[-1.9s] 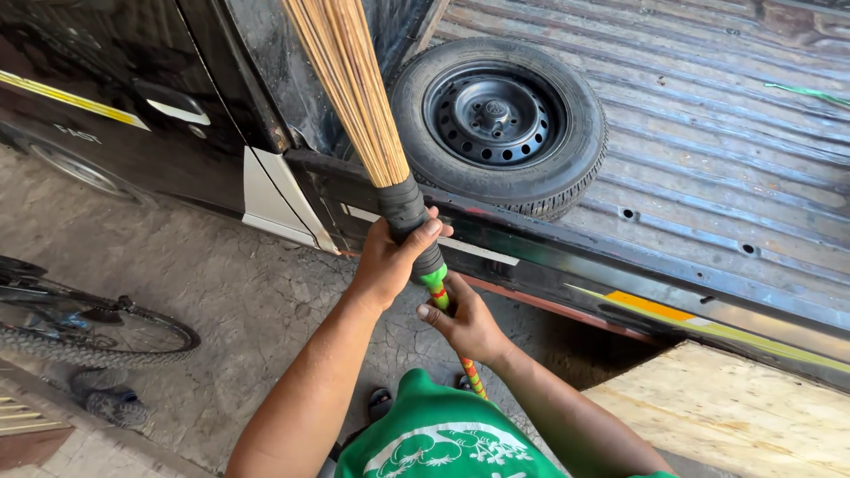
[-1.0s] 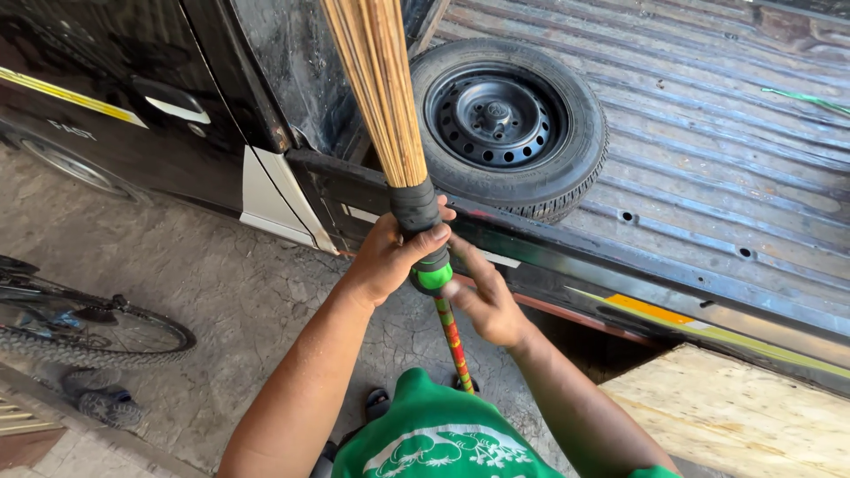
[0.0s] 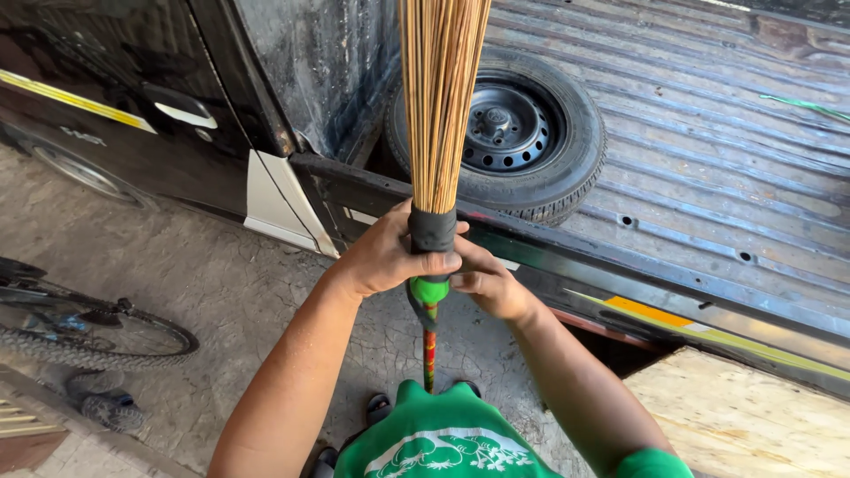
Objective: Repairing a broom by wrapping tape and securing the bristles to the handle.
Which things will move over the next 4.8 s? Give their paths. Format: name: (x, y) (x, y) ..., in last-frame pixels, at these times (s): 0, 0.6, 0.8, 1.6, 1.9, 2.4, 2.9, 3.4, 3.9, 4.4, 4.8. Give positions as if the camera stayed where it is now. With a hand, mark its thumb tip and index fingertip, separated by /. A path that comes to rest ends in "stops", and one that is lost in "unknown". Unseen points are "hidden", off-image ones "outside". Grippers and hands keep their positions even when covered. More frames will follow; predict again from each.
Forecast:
stick broom with red and yellow handle: (432, 232) (411, 214) (423, 225) (394, 218) (421, 215) (434, 183) (421, 186) (436, 220) (431, 234) (397, 209) (399, 226)
black rubber strip: (422, 311) (452, 236) (427, 235) (391, 332) (423, 255) (459, 221) (514, 193) (552, 235) (599, 208) (612, 229) (617, 220)
left hand: (452, 262)/(450, 223) (446, 230)/(423, 221) (454, 244)/(437, 223) (422, 236)/(420, 200) (446, 234)/(446, 208) (454, 253)/(450, 220) (431, 237)/(431, 225) (446, 260)/(422, 240) (449, 274)/(426, 248) (431, 244)/(394, 218) (436, 252)/(404, 221)
right hand: (449, 280)/(430, 238) (450, 315)/(449, 276) (446, 270)/(474, 205) (423, 313)/(435, 262) (411, 309)/(415, 261) (452, 265)/(490, 192) (527, 217)/(512, 226) (554, 276)/(534, 261) (654, 246)/(618, 239) (683, 249)/(653, 243) (696, 232)/(663, 237)

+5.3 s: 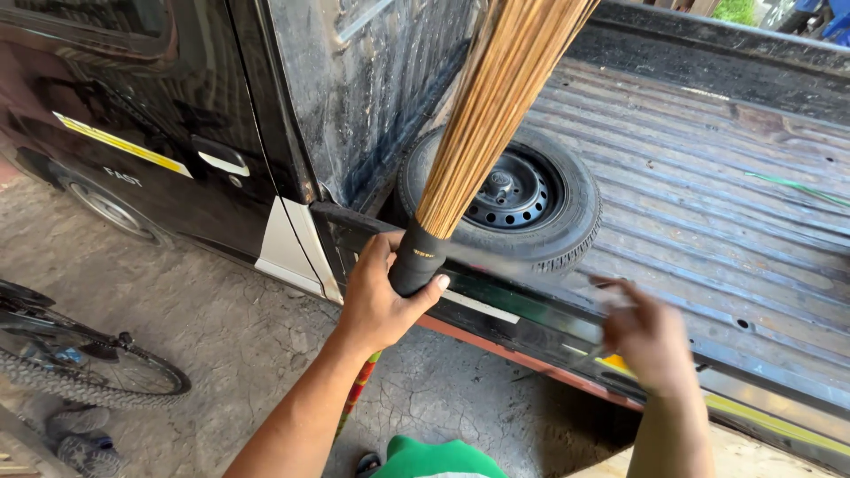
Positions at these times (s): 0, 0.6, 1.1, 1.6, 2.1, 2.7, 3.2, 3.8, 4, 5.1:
stick broom with red and yellow handle: (417, 258) (419, 246) (456, 264) (451, 261) (454, 252) (447, 273) (468, 308) (384, 323) (338, 344) outside
black rubber strip: (531, 270) (463, 262) (481, 246) (480, 191) (485, 301) (495, 213) (487, 193) (368, 342) (265, 359) outside
left hand: (446, 281)/(414, 249) (447, 278)/(421, 248) (460, 292)/(438, 258) (464, 287)/(433, 257) (461, 284)/(442, 252) (447, 306)/(423, 266) (449, 337)/(447, 294) (397, 355)/(377, 321) (347, 382)/(323, 350) outside
right hand: (609, 287)/(610, 276) (478, 256)/(478, 259) (479, 199)/(478, 211) (483, 200)/(480, 184) (465, 246)/(500, 206) (488, 226)/(487, 220) (503, 136)/(526, 111) (462, 328)/(465, 290) (361, 394)/(359, 341) outside

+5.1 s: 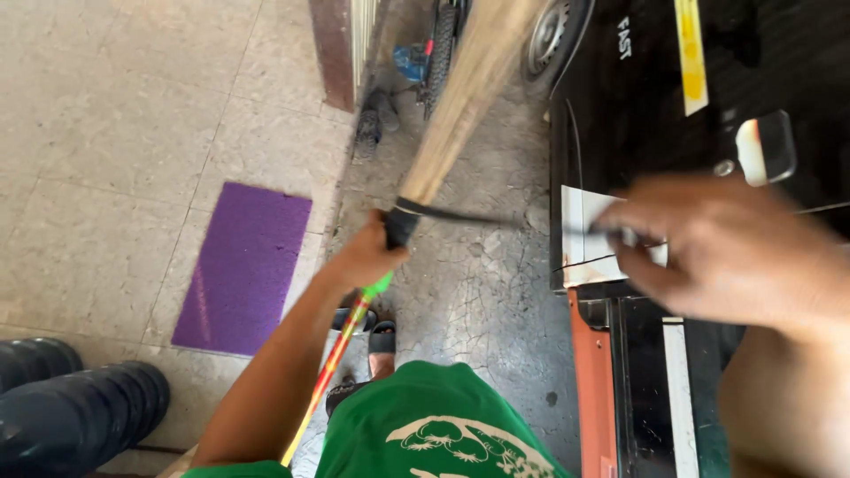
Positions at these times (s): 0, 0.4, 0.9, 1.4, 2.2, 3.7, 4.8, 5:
stick broom with red and yellow handle: (402, 223) (410, 210) (376, 158) (370, 176) (353, 151) (389, 133) (382, 135) (397, 125)
black rubber strip: (531, 226) (354, 159) (462, 236) (358, 115) (476, 108) outside (434, 100) (440, 46)
left hand: (407, 252)/(385, 227) (423, 231)/(413, 219) (395, 188)/(373, 134) (391, 195)/(366, 162) (373, 165)/(344, 156) (395, 98)/(380, 79) (402, 23)/(394, 28) (400, 1)/(392, 3)
right hand: (626, 248)/(607, 232) (341, 113)/(267, 31) (423, 197)/(418, 190) outside (483, 97)/(478, 82) (370, 25)/outside (415, 28)/outside (393, 58)/(391, 30)

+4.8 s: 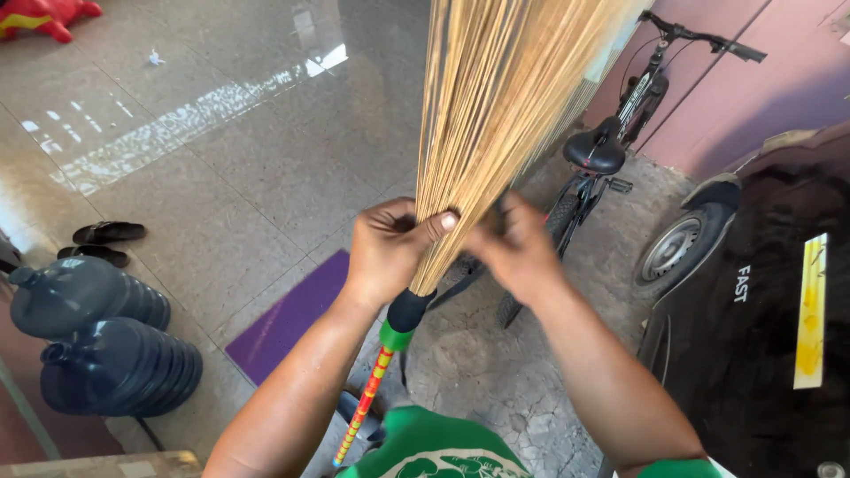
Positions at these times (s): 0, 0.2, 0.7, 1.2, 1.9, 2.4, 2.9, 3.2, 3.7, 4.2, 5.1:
stick broom with red and yellow handle: (416, 292) (429, 288) (462, 283) (478, 283) (480, 292) (488, 283) (451, 287) (451, 284) (438, 278) (475, 254) (502, 241)
black rubber strip: (465, 276) (480, 238) (510, 208) (518, 269) (530, 264) (511, 283) (517, 271) (496, 258) (493, 281) (525, 194) (606, 166)
left hand: (452, 219)/(447, 219) (451, 209)/(447, 207) (463, 256)/(460, 239) (487, 253)/(482, 238) (457, 193)/(463, 197) (486, 224)/(488, 217) (456, 223)/(455, 214) (471, 227)/(470, 220) (451, 212)/(448, 210) (488, 330)/(499, 302) (487, 352)/(498, 328)
right hand: (461, 223)/(467, 204) (441, 239)/(445, 219) (468, 221)/(470, 210) (505, 223)/(506, 208) (518, 222)/(516, 222) (496, 216)/(498, 201) (512, 207)/(512, 203) (486, 214)/(484, 203) (495, 206)/(495, 203) (479, 193)/(484, 176) (555, 162)/(556, 151)

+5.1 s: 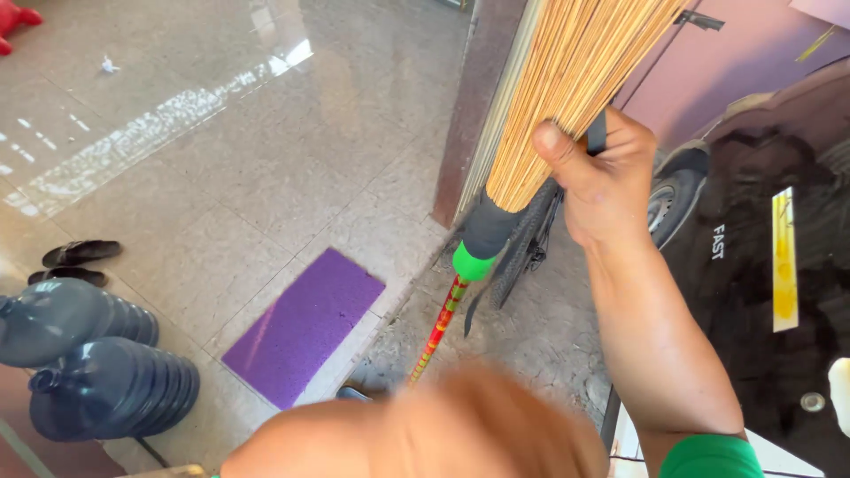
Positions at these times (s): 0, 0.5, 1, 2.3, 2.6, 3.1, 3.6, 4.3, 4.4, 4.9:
stick broom with red and yellow handle: (493, 219) (476, 229) (464, 284) (460, 281) (480, 298) (462, 262) (441, 231) (429, 235) (421, 245) (425, 266)
black rubber strip: (596, 135) (523, 235) (493, 256) (517, 209) (516, 195) (494, 256) (496, 237) (531, 317) (527, 315) (465, 320)
left hand: (480, 329)/(491, 305) (492, 188)/(494, 178) (476, 211)/(477, 199) (406, 181)/(399, 169) (425, 221)/(424, 187) (444, 202)/(440, 198) (447, 290)/(442, 265) (417, 282)/(422, 272) (425, 298)/(410, 272) (431, 317)/(414, 292)
right hand: (544, 134)/(545, 123) (522, 186)/(524, 154) (474, 195)/(472, 191) (476, 203)/(476, 200) (477, 186)/(473, 194) (458, 187)/(464, 174) (537, 119)/(513, 119) (525, 289)/(504, 282) (529, 282)/(498, 278) (477, 282)/(469, 287)

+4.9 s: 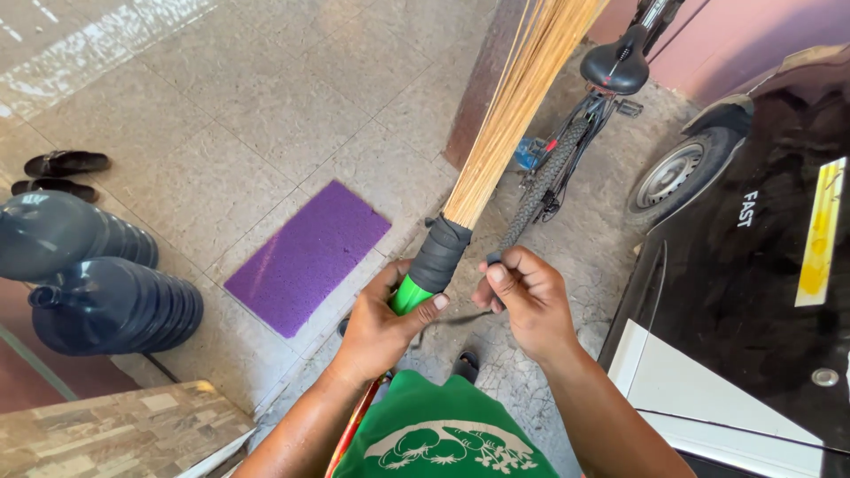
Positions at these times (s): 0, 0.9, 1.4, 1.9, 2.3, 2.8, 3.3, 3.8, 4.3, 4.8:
stick broom with red and yellow handle: (442, 250) (438, 270) (433, 269) (436, 274) (433, 275) (405, 254) (411, 275) (467, 348) (485, 351) (462, 325)
black rubber strip: (478, 308) (466, 311) (460, 302) (456, 300) (450, 304) (460, 280) (472, 274) (452, 293) (456, 307) (441, 299)
left hand: (445, 304)/(428, 274) (451, 306)/(416, 265) (448, 300)/(413, 257) (436, 280)/(422, 272) (424, 274)/(425, 293) (397, 249)/(402, 271) (396, 270)/(414, 285) (454, 325)/(471, 360) (480, 344)/(488, 364) (462, 330)/(473, 330)
right hand: (495, 271)/(485, 274) (475, 286)/(475, 277) (446, 286)/(457, 277) (447, 278)/(464, 279) (447, 289)/(461, 285) (476, 292)/(487, 302) (495, 270)/(498, 275) (454, 292)/(441, 291) (456, 307)/(444, 308) (449, 320)/(438, 308)

